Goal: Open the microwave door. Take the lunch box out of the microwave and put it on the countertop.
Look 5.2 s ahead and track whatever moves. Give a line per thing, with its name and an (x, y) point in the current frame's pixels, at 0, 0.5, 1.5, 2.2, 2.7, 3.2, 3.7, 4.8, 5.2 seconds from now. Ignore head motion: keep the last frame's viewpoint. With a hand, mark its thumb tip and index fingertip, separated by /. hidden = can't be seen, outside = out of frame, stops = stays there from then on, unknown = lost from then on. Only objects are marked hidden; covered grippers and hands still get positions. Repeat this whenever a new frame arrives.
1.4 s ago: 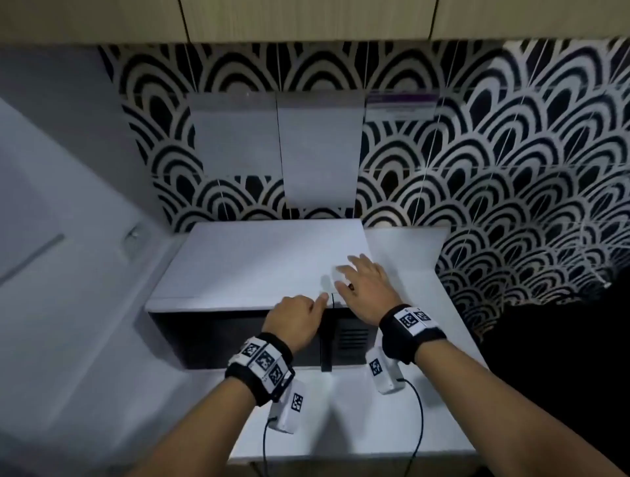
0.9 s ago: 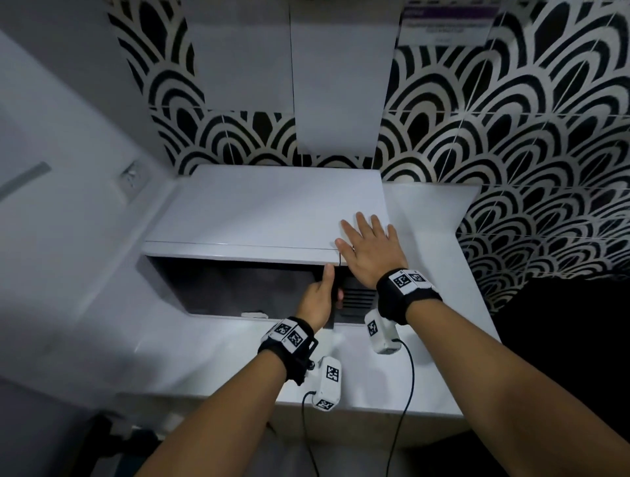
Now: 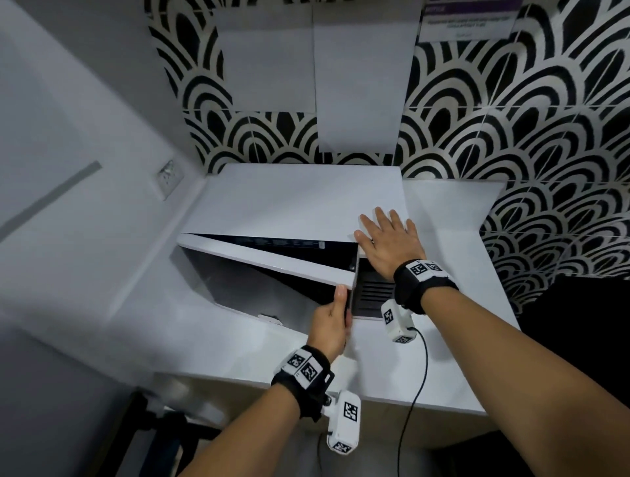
microwave door with dark window: (264, 285) (218, 339) (149, 311) stops
clear lunch box of rice: hidden (281, 262) (281, 262) (282, 261) (284, 264) (278, 282) (345, 336) (468, 257) (453, 244)
left hand: (343, 284)/(351, 322) (213, 412)/(226, 408) (191, 368)/(195, 358) (252, 253)/(256, 254) (257, 258)/(259, 262) (258, 266)/(256, 273) (316, 315)/(323, 315) (452, 249)/(450, 256) (436, 238)/(437, 248)
right hand: (359, 234)/(364, 216) (358, 235)/(364, 215) (358, 237)/(364, 217) (286, 294)/(293, 291) (310, 267)/(317, 267) (300, 275)/(313, 272) (384, 323)/(378, 319) (487, 254)/(481, 256) (471, 242)/(467, 247)

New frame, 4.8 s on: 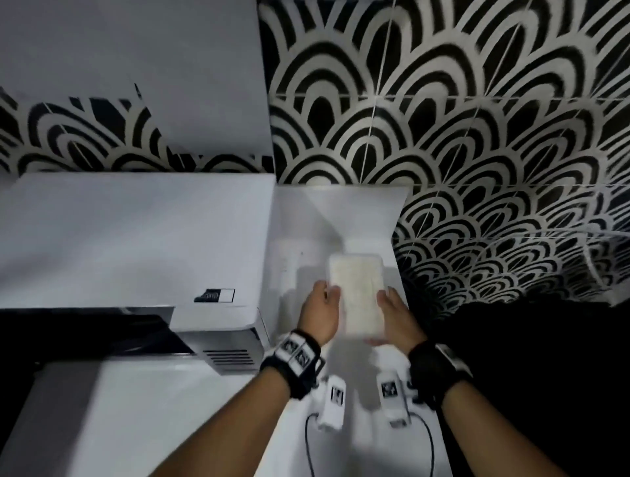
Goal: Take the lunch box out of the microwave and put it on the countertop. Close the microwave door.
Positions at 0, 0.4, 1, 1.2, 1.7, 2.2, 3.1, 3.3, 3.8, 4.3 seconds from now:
microwave door with dark window: outside outside outside outside outside outside outside outside outside (89, 346)
clear lunch box of rice: (356, 293) (352, 266) (350, 263) (350, 265) stops
left hand: (336, 284)/(336, 293) (332, 260)/(335, 272) (333, 257)/(335, 268) (334, 259)/(337, 268) (360, 263)/(342, 243) (104, 422)/(141, 350) outside outside outside (136, 392)/(146, 436)
right hand: (378, 289)/(373, 290) (371, 264)/(371, 267) (363, 259)/(361, 262) (363, 262)/(361, 269) (372, 265)/(372, 262) (183, 317)/(201, 264) (117, 347)/(160, 290) (116, 348)/(159, 289) (163, 332)/(189, 289) (141, 337)/(182, 297)

